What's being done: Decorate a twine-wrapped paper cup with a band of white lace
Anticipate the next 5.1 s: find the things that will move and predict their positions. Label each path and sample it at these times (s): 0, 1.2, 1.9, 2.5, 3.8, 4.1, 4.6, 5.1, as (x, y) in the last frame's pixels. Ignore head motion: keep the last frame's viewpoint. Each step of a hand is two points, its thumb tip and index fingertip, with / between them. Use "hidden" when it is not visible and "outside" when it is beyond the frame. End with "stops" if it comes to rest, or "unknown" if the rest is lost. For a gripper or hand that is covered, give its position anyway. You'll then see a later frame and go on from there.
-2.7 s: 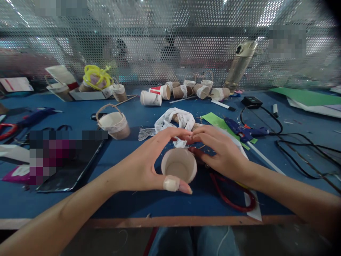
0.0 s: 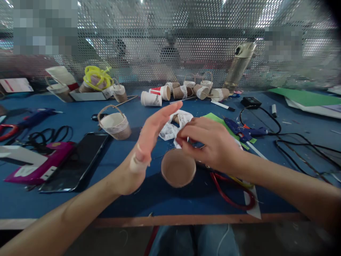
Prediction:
white lace strip: (176, 128) (164, 124) (162, 126) (161, 127) (197, 125) (187, 140) (178, 124) (174, 129)
twine-wrapped paper cup: (178, 169) (179, 177) (180, 172) (179, 172) (182, 166) stops
left hand: (134, 135)/(179, 106) (168, 169)/(191, 116) unknown
right hand: (182, 138)/(180, 144) (174, 152)/(171, 160) (174, 160)/(176, 162) (175, 158)/(174, 161) (230, 96)/(226, 105) (210, 119)/(218, 133) (196, 119)/(192, 124) (178, 141)/(180, 136)

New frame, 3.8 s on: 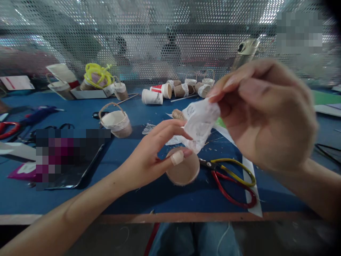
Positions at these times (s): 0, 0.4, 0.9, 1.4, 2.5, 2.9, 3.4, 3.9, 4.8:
white lace strip: (199, 122) (189, 138) (180, 121) (176, 127) (223, 77) (216, 100) (185, 131) (191, 87) (164, 98)
left hand: (190, 153)/(191, 139) (190, 158)/(197, 138) (174, 130)/(180, 126) (171, 124)/(182, 124) (166, 118)/(165, 110) (173, 127)/(164, 128) (179, 146)/(177, 115) (180, 137)/(178, 132) (112, 91)/(122, 101)
right hand: (235, 92)/(232, 101) (214, 116)/(222, 130) (199, 116)/(195, 121) (180, 139)/(182, 134) unknown

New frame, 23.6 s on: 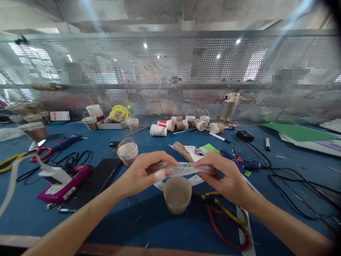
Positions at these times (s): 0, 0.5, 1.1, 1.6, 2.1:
white lace strip: (182, 169) (181, 170) (180, 172) (184, 177) (176, 215)
left hand: (171, 172)/(176, 167) (163, 170)/(174, 167) (166, 157)/(169, 159) (170, 167)/(170, 165) (158, 216)/(157, 217)
right hand: (198, 172)/(193, 169) (197, 170)/(194, 169) (193, 179)/(192, 174) (194, 178)/(193, 184) (197, 222)/(199, 222)

